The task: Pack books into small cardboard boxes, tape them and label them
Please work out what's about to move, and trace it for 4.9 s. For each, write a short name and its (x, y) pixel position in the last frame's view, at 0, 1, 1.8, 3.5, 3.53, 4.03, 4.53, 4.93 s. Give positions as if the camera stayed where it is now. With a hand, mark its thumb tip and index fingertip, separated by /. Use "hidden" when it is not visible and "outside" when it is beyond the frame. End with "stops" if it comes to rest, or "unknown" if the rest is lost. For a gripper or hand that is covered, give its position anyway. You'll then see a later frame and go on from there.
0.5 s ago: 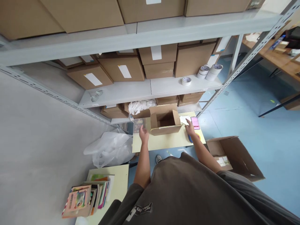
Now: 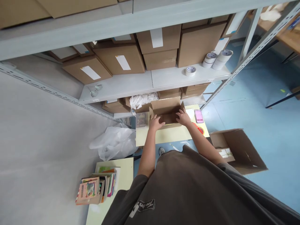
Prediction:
plastic-wrapped book: (142, 119) (142, 119) (142, 119) (129, 118) (128, 118) (144, 108) (163, 117) (165, 118)
left hand: (165, 123)/(161, 117) (163, 127)/(161, 128) (163, 129)/(161, 126) (127, 124)/(127, 122) (126, 123)/(125, 122) (140, 115)/(138, 109) (160, 118)/(155, 112) (151, 119)/(147, 114)
right hand: (175, 120)/(175, 113) (174, 113)/(173, 104) (175, 112)/(173, 106) (133, 117)/(134, 113) (133, 117)/(134, 113) (152, 111)/(151, 103) (169, 114)/(168, 109) (171, 112)/(171, 106)

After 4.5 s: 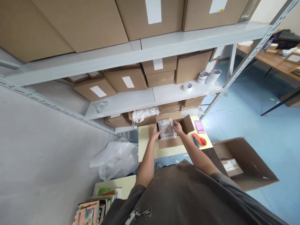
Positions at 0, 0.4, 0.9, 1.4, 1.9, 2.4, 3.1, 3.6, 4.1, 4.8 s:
plastic-wrapped book: (166, 129) (169, 130) (170, 130) (173, 127) (173, 127) (173, 127) hidden hidden hidden hidden
left hand: (163, 130)/(158, 124) (154, 132)/(150, 127) (157, 132)/(155, 127) (164, 150)/(162, 136) (162, 135)/(160, 133) (162, 133)/(154, 126) (161, 128)/(156, 123) (159, 128)/(156, 127) (160, 127)/(155, 127) (161, 127)/(155, 128)
right hand: (172, 126)/(171, 122) (174, 124)/(173, 118) (178, 125)/(178, 118) (188, 128)/(193, 122) (183, 132)/(184, 129) unknown

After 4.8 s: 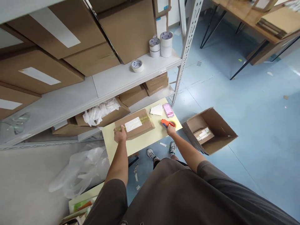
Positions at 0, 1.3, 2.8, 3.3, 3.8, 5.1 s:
small cardboard box: (134, 125) (137, 127) (133, 128) (133, 128) (133, 128) (127, 128)
orange and blue tape dispenser: (168, 124) (129, 130) (142, 120) (138, 123) (137, 122) (151, 115)
left hand: (122, 126)/(116, 128) (120, 130)/(116, 126) (105, 133)/(109, 132) (113, 133)/(115, 135) (119, 132)/(119, 132) (114, 131)/(118, 133)
right hand: (167, 128)/(167, 126) (129, 132)/(135, 129) (138, 120)/(146, 119) (135, 124)/(143, 121) (134, 124)/(142, 121) (149, 115)/(157, 114)

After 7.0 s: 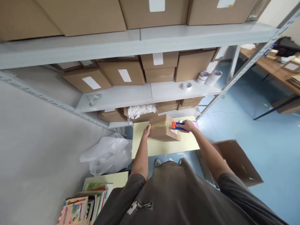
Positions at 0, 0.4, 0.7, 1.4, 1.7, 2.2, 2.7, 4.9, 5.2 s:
small cardboard box: (164, 128) (154, 130) (161, 132) (172, 132) (169, 131) (156, 129) (152, 132) (168, 127) (167, 126)
orange and blue tape dispenser: (178, 126) (155, 126) (159, 129) (197, 133) (195, 131) (160, 123) (150, 127) (185, 137) (185, 137)
left hand: (150, 124)/(151, 126) (143, 126)/(142, 124) (149, 129)/(150, 129) (159, 129)/(158, 129) (156, 129)/(156, 129) (142, 129)/(142, 130) (142, 123)/(144, 123) (161, 136)/(159, 134) (160, 134)/(157, 130)
right hand: (176, 126)/(182, 128) (151, 129)/(159, 127) (158, 129)/(160, 126) (196, 132)/(203, 133) (192, 130)/(199, 132) (156, 124)/(164, 121) (145, 128)/(152, 123) unknown

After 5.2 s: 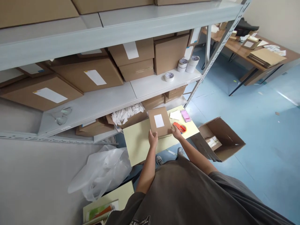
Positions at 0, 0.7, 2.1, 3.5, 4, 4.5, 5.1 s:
white adhesive label: (175, 115) (176, 114) (176, 112) (172, 109) (169, 109) (169, 110) (170, 111)
left hand: (156, 132)/(151, 129) (174, 114)/(171, 110) (172, 112)/(174, 114) (169, 109)/(169, 110) (166, 108)/(167, 111) (166, 109)/(166, 112) (170, 112)/(169, 112)
right hand: (170, 128)/(171, 124) (180, 119)/(179, 115) unknown

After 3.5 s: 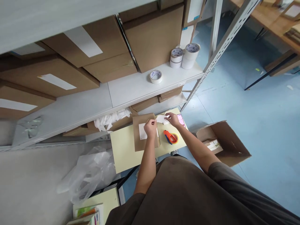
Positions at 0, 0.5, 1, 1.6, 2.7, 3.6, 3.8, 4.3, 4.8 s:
white adhesive label: (161, 119) (157, 119) (156, 120) (157, 122) (152, 131) (152, 136) (152, 137) (149, 137) (145, 140)
white label backing paper: hidden hidden hidden hidden (160, 117) (164, 133) (168, 132) (167, 125) (168, 123)
left hand: (155, 120)/(155, 122) (151, 121)/(151, 124) (151, 122)/(151, 125) (155, 125)/(154, 124) (157, 124)/(154, 124) (158, 129)/(156, 129) (158, 129)/(156, 129) (153, 133)/(152, 131) (146, 136)/(143, 131)
right hand: (164, 118)/(164, 116) (163, 119)/(164, 119) (161, 121)/(162, 119) (162, 119)/(162, 117) (158, 125)/(156, 121) (159, 128)/(160, 128) (161, 127)/(161, 127) (167, 122)/(164, 121) (154, 132)/(154, 129)

